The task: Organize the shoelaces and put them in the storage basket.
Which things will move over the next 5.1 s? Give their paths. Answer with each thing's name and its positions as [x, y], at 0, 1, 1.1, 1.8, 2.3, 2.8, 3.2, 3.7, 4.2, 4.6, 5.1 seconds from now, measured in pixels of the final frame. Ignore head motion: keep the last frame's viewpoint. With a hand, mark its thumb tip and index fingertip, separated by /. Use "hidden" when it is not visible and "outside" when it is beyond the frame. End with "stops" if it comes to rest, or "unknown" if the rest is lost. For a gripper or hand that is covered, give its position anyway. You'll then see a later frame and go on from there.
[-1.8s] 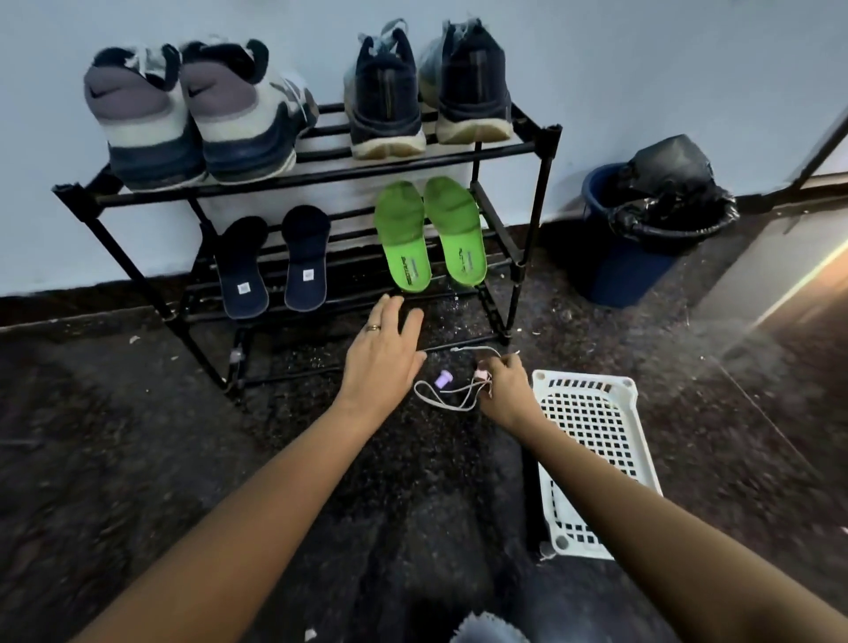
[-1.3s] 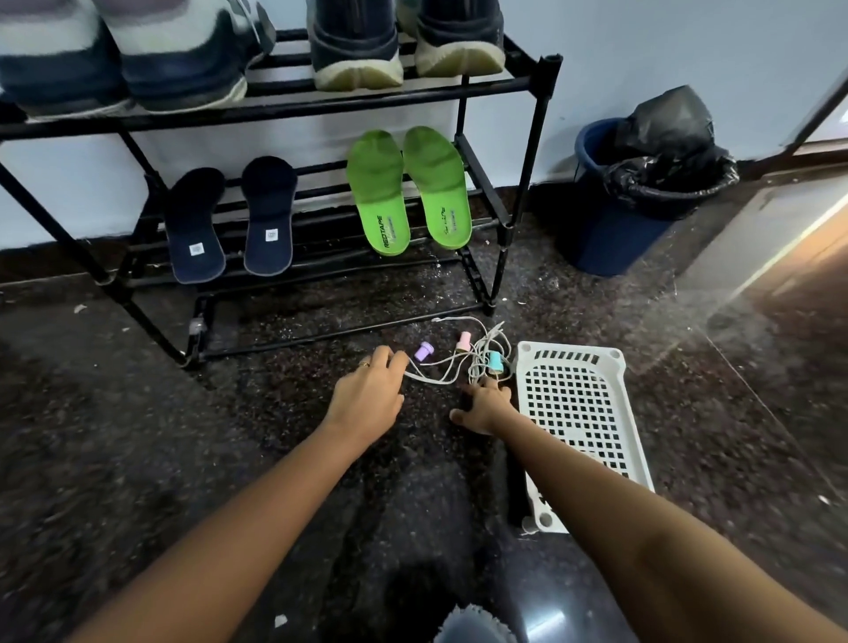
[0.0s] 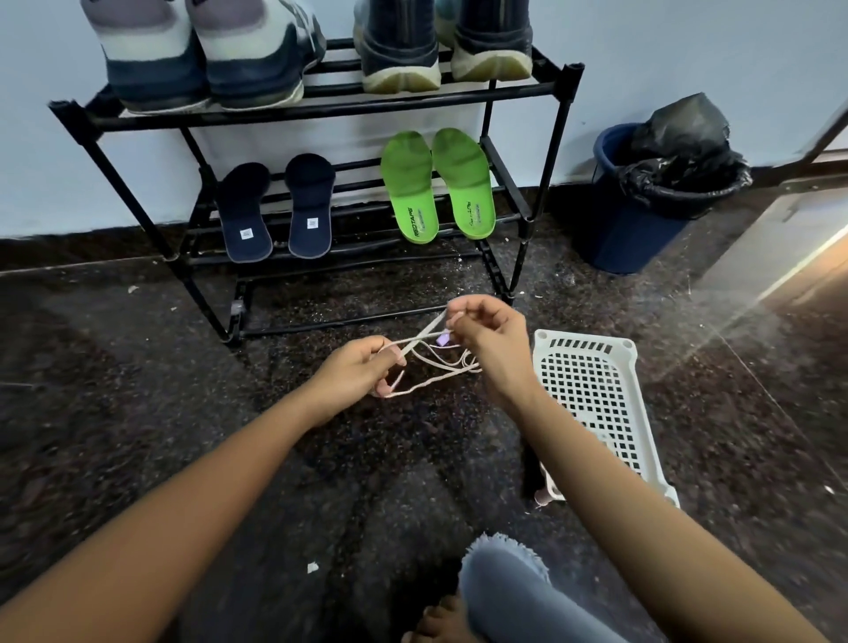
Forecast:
white shoelace: [421, 355] [384, 396] [383, 380] [402, 380] [396, 383] [398, 388] [382, 330] [382, 340] [392, 342] [395, 344] [388, 354]
left hand: [398, 351]/[403, 367] [361, 360]/[372, 379] [369, 358]/[381, 378] [391, 327]/[405, 345] [382, 322]/[393, 320] [369, 328]/[381, 332] [383, 338]/[400, 349] [365, 306]/[382, 307] [381, 330]/[393, 333] [392, 345]/[411, 351] [380, 329]/[398, 332]
right hand: [452, 325]/[446, 310] [428, 384]/[417, 363] [401, 389]/[388, 340] [393, 358]/[386, 347] [390, 384]/[381, 378] [392, 376]/[378, 385] [388, 266]/[371, 270] [400, 383]/[397, 376] [393, 343]/[386, 350] [395, 255]/[389, 259] [400, 385]/[395, 373]

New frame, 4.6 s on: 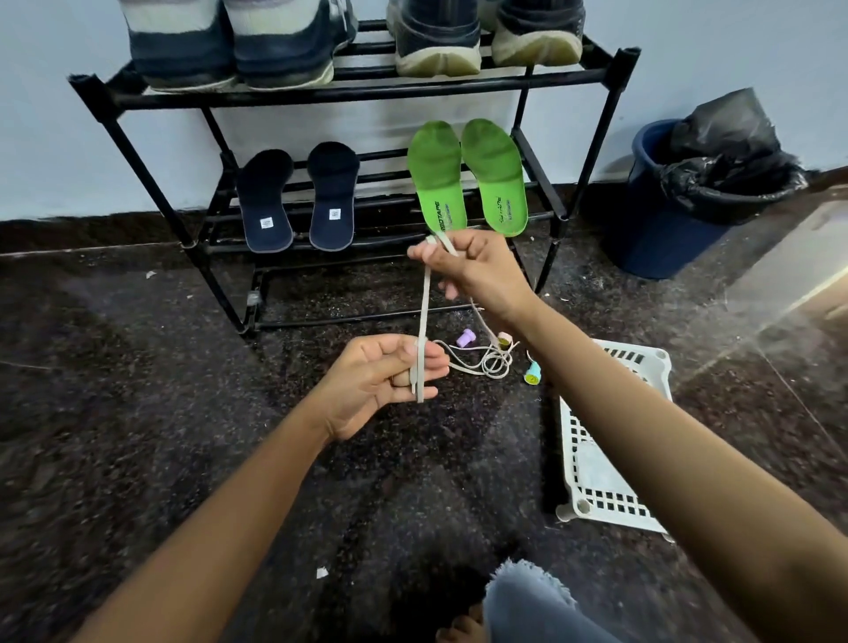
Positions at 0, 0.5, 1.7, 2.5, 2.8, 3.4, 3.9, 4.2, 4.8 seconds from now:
white shoelace: [421, 347] [412, 357] [421, 358] [412, 345] [419, 355] [441, 350] [457, 353] [476, 346] [519, 360]
left hand: [418, 348]/[437, 355] [406, 330]/[424, 334] [421, 350]/[435, 355] [405, 321]/[423, 318] [413, 331]/[433, 330] [437, 333]/[458, 333] [451, 331]/[472, 334] [471, 332]/[491, 329] [513, 331]/[528, 341]
right hand: [425, 251]/[417, 255] [421, 389]/[417, 376] [415, 284]/[409, 294] [430, 419]/[423, 422] [423, 394]/[413, 397] [445, 301]/[431, 323] [455, 344]/[435, 354] [468, 346]/[455, 349] [522, 354]/[521, 353]

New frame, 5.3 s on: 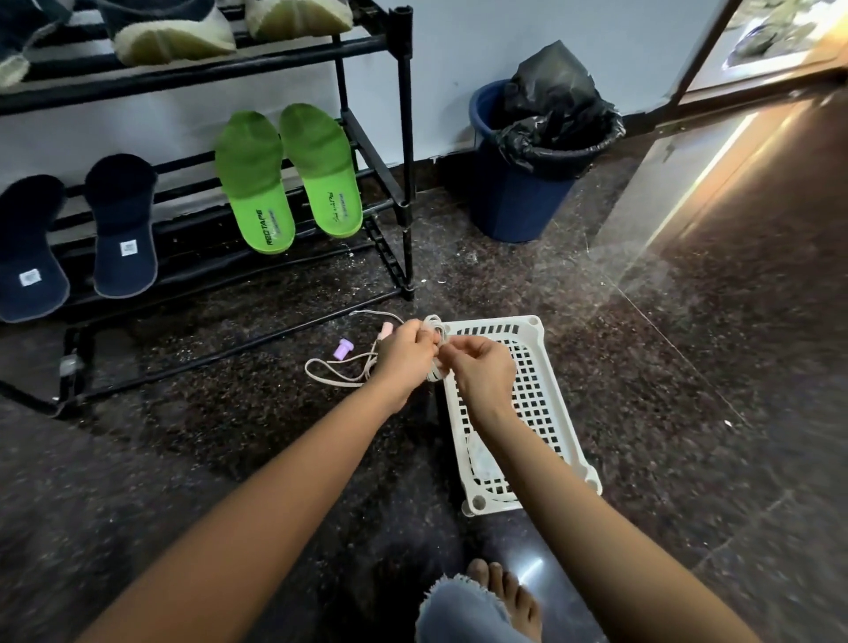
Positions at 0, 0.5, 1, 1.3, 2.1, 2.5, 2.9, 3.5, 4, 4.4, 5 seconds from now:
white shoelace: [436, 347] [471, 354] [471, 351] [467, 352] [464, 364] stops
white shoelace: [347, 367] [347, 367] [347, 367] [347, 367] [347, 367] [348, 381] [313, 370] [187, 384] [128, 544] outside outside
left hand: [426, 330]/[440, 345] [455, 337]/[467, 345] [459, 358]/[451, 339] [450, 348]/[447, 354] [353, 362]/[355, 352] [356, 400]/[360, 367] [345, 386]/[349, 383] [299, 399]/[314, 415] [270, 377]/[293, 383] [272, 406]/[291, 425] [274, 385]/[293, 409]
right hand: [442, 346]/[440, 349] [489, 343]/[485, 348] [484, 356]/[478, 365] [479, 357]/[479, 370] [392, 364]/[387, 340] [384, 397]/[375, 392] [351, 377]/[342, 373] [312, 270]/[307, 262] [271, 393]/[293, 402] [284, 252]/[265, 265] [254, 299]/[261, 347]

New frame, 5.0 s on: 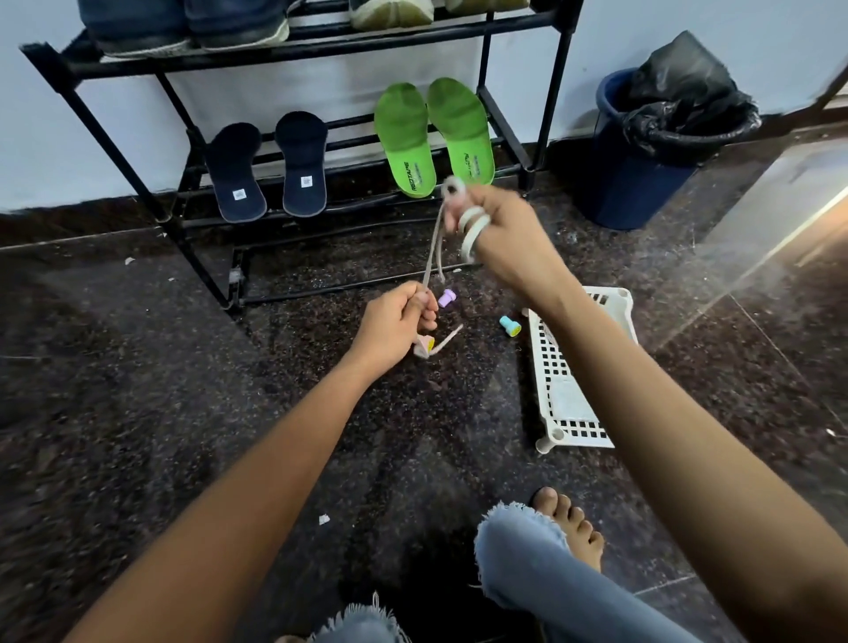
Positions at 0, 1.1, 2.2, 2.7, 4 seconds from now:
white shoelace: [443, 245] [378, 300] [354, 378] [360, 376] [369, 369]
left hand: [418, 292]/[434, 310] [352, 332]/[369, 342] [336, 280]/[353, 288] [352, 314]/[366, 318] [364, 302]/[381, 312]
right hand: [448, 201]/[448, 235] [407, 317]/[403, 318] [381, 364]/[365, 367] [354, 328]/[337, 339] [374, 307]/[361, 303]

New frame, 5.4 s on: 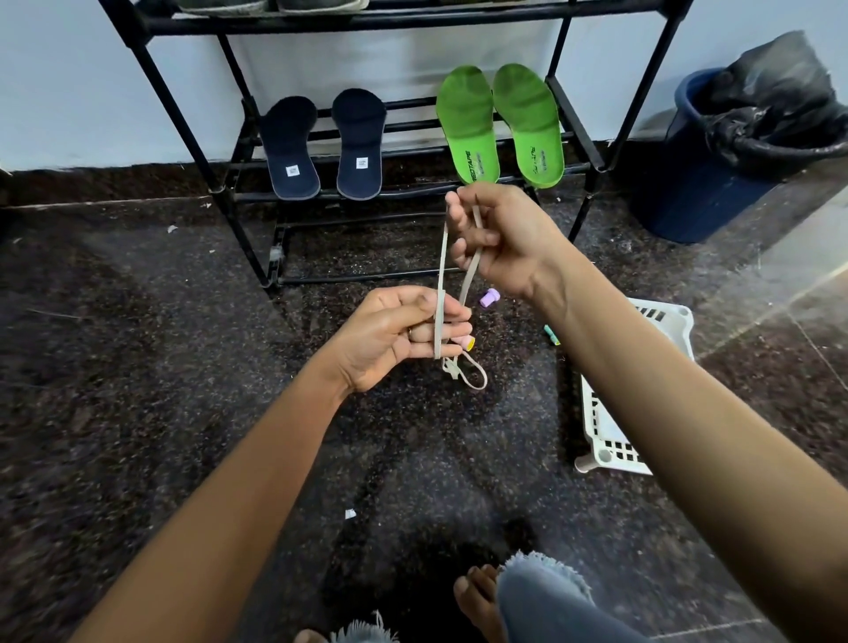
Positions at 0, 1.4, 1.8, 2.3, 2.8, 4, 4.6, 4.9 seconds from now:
white shoelace: [443, 305] [428, 316] [426, 319] [439, 314] [433, 303] [439, 334] [433, 347] [428, 297]
left hand: [441, 302]/[463, 316] [402, 247]/[419, 254] [395, 245]/[414, 249] [406, 237]/[424, 242] [412, 242]/[431, 246] [427, 307]/[440, 324] [433, 322]/[444, 332] [420, 306]/[435, 310]
right hand: [455, 197]/[448, 201] [443, 373]/[414, 364] [440, 352]/[421, 365] [442, 326]/[430, 326] [438, 335]/[404, 370] [453, 276]/[449, 259] [443, 314]/[440, 317] [435, 358]/[428, 367]

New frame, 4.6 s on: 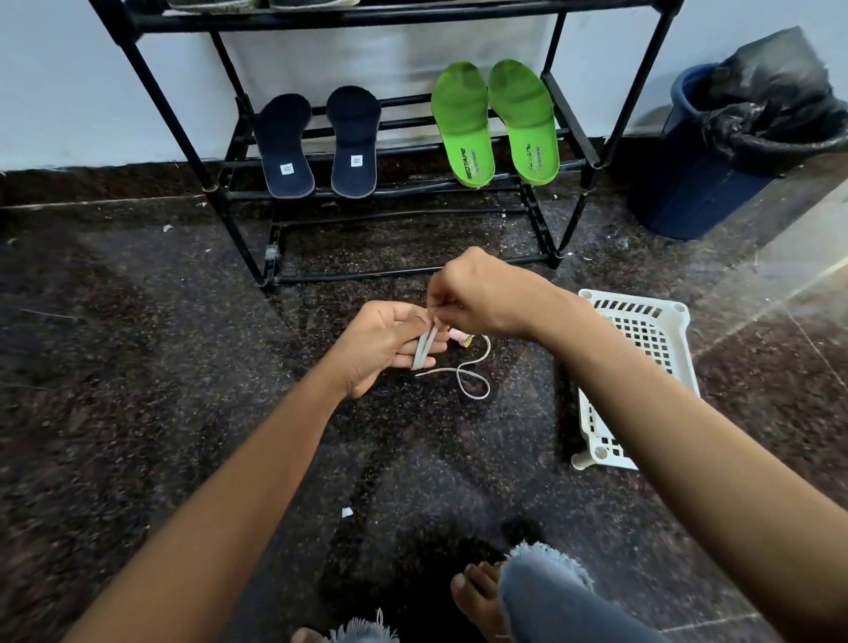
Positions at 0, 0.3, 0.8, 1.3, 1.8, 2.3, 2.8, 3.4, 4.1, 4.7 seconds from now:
white shoelace: [428, 345] [422, 295] [437, 338] [429, 314] [424, 298] [457, 331] [470, 317] [465, 330] [461, 289] [456, 302]
left hand: [428, 320]/[439, 330] [415, 304]/[430, 308] [435, 314]/[454, 322] [418, 283]/[438, 283] [402, 260]/[424, 255] [468, 306]/[467, 315] [464, 315]/[483, 330] [468, 301]/[485, 319] [453, 250]/[474, 264] [449, 269]/[468, 275]
right hand: [437, 312]/[435, 315] [429, 356]/[423, 365] [444, 276]/[430, 284] [434, 332]/[419, 329] [441, 340]/[421, 350] [461, 292]/[434, 310] [532, 101]/[495, 98] [488, 321]/[470, 289] [460, 328]/[456, 324] [475, 341]/[452, 365]

